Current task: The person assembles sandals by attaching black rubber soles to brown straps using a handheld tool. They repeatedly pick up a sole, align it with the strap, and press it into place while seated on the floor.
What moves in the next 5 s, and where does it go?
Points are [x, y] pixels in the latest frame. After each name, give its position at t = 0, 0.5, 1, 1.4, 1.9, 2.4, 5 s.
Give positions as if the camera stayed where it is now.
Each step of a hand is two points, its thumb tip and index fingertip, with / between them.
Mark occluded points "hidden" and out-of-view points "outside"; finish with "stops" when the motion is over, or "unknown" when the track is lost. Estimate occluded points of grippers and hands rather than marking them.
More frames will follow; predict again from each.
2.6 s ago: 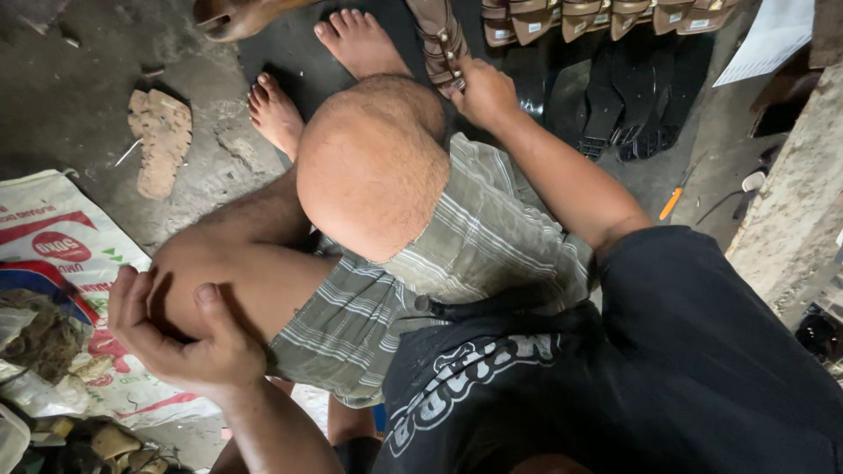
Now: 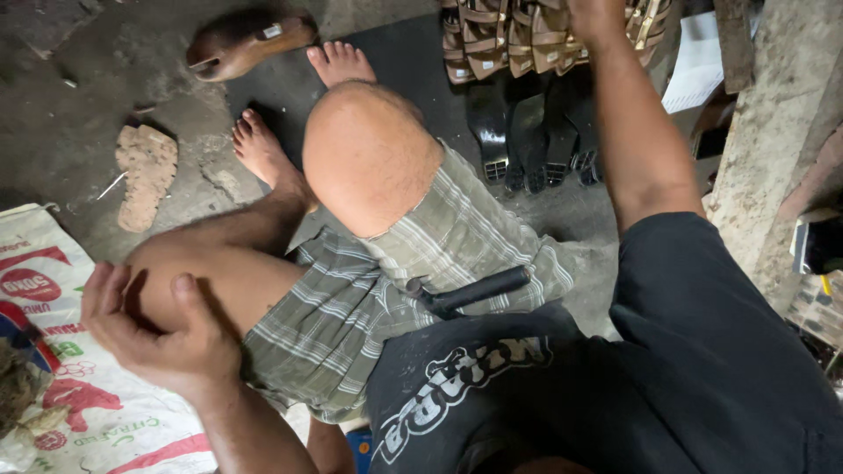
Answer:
left hand: [185, 274]/[128, 272] [166, 187]/[77, 168] outside outside outside outside outside

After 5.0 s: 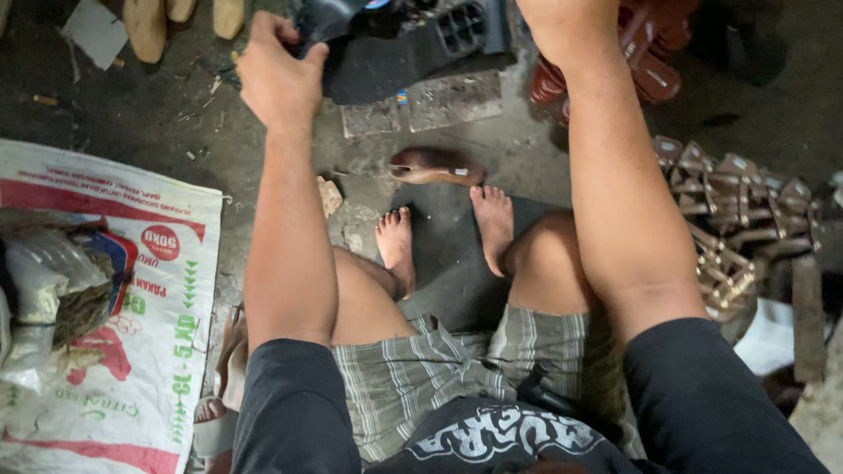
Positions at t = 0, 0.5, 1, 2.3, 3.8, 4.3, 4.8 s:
black rubber sole: [332, 16] [466, 270] [495, 257] [569, 309] stops
brown strappy sandal: hidden hidden hidden outside hidden hidden [468, 76]
left hand: [324, 49]/[287, 35] [442, 221]/[437, 225] [459, 231]/[459, 229] [618, 247]/[638, 204] [525, 161]/[487, 124] [513, 165]/[481, 128] [374, 93]/[304, 31]

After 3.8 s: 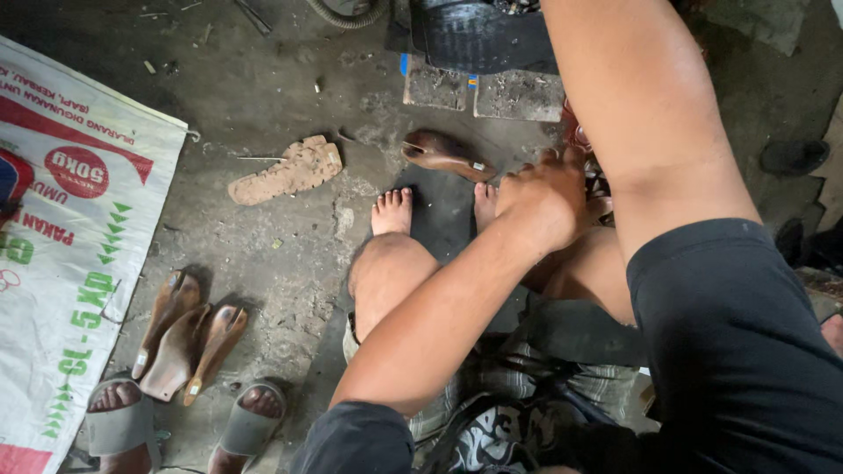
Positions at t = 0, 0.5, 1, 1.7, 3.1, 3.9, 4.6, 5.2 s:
black rubber sole: [580, 332] [580, 332] [580, 332] [671, 376] [569, 448] [527, 450] [580, 393] [570, 404]
brown strappy sandal: hidden hidden [593, 108] [577, 437] outside [588, 431] [606, 387] [580, 385]
left hand: [610, 202]/[566, 153] [606, 204]/[568, 157] [555, 110]/[483, 10] [570, 399]/[567, 342] outside/[603, 428] outside/[557, 413] [515, 462]/[495, 396] [573, 467]/[548, 438]

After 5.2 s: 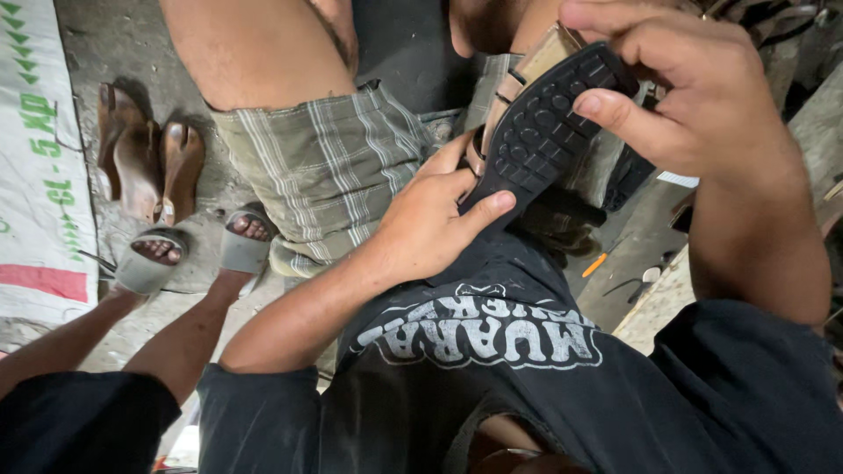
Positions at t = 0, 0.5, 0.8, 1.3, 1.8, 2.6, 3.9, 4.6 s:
black rubber sole: [527, 151] [517, 164] [530, 140] [508, 135] [475, 107] [448, 70] [539, 73] [534, 59]
brown strappy sandal: [516, 92] [537, 72] [556, 26] [511, 85] [473, 60] [433, 124] [534, 87] [527, 77]
left hand: [506, 205]/[489, 188] [521, 135]/[471, 37] [522, 103]/[488, 20] [494, 137]/[504, 52] [438, 98]/[437, 51] [267, 58]/[232, 29] [538, 96]/[533, 78] [538, 94]/[546, 16]
right hand: [589, 98]/[621, 80] [585, 102]/[628, 73] [599, 65]/[635, 27] [540, 109]/[558, 86] [521, 87]/[534, 62] [528, 176]/[577, 54] [590, 113]/[596, 67] [593, 93]/[593, 52]

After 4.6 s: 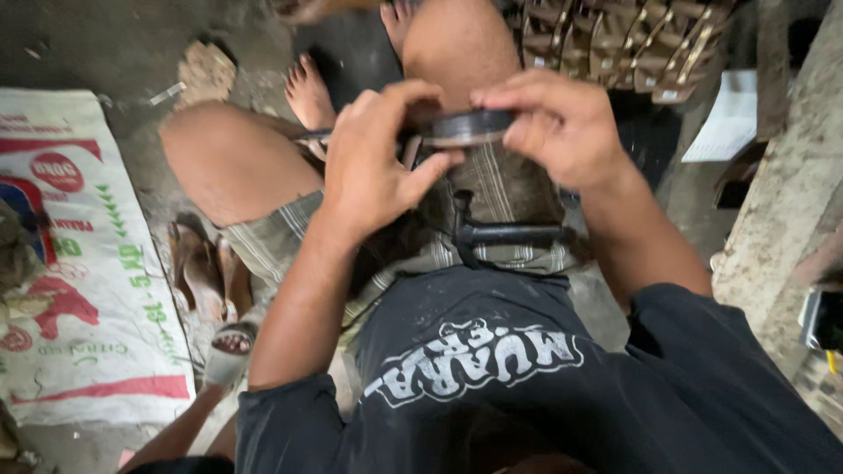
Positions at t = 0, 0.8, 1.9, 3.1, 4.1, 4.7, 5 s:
black rubber sole: [441, 129] [440, 148] [417, 195] [436, 175] hidden hidden [388, 216]
brown strappy sandal: [441, 144] [437, 270] [398, 262] [435, 211] [397, 186] [390, 194] [371, 227]
left hand: [449, 156]/[429, 101] [423, 253]/[387, 226] [374, 275]/[363, 248] [401, 212]/[393, 185] [354, 165]/[366, 136] [323, 159]/[344, 123] [404, 214]/[313, 125]
right hand: [506, 136]/[496, 103] [444, 280]/[420, 216] [413, 254]/[410, 232] [495, 173]/[480, 148] [449, 206]/[442, 199] [456, 216]/[439, 190] [446, 278]/[416, 231]

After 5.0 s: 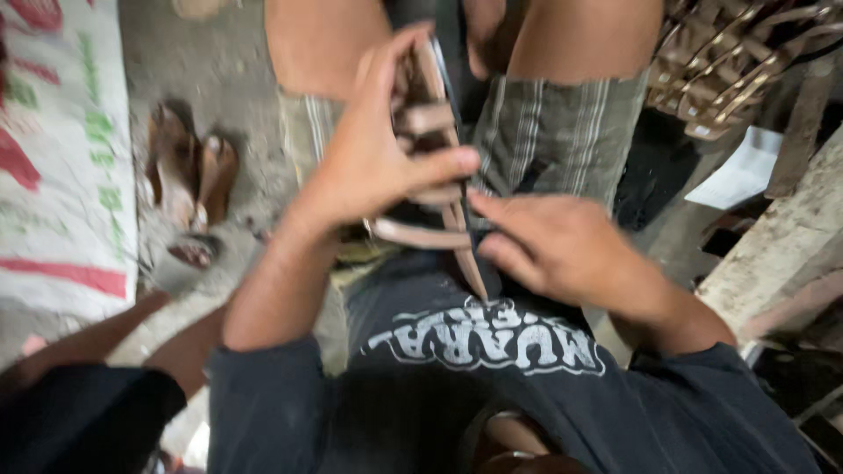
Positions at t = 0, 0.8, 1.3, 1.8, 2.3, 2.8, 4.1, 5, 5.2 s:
black rubber sole: [460, 158] [455, 202] [459, 204] [450, 201] [451, 187] [441, 178] [450, 132] [476, 169] [479, 163]
brown strappy sandal: [437, 165] [435, 199] [438, 202] [432, 203] [428, 197] [420, 183] [421, 150] [452, 168] [452, 169]
black-handled hammer: hidden [538, 253] [523, 251] [518, 229] [518, 194] [516, 198] [537, 91] [590, 185] [592, 198]
left hand: [477, 162]/[416, 27] [449, 251]/[421, 111] [445, 261]/[429, 117] [441, 254]/[427, 131] [447, 222]/[434, 124] [438, 212]/[411, 97] [431, 145]/[391, 34] [455, 192]/[468, 136] [469, 193]/[472, 155]
right hand: [490, 243]/[477, 185] [499, 264]/[498, 251] [480, 267]/[481, 255] [479, 257]/[475, 244] [476, 229]/[472, 216] [470, 215]/[470, 197] [488, 134]/[482, 115] [523, 206]/[521, 188] [522, 212]/[524, 194]

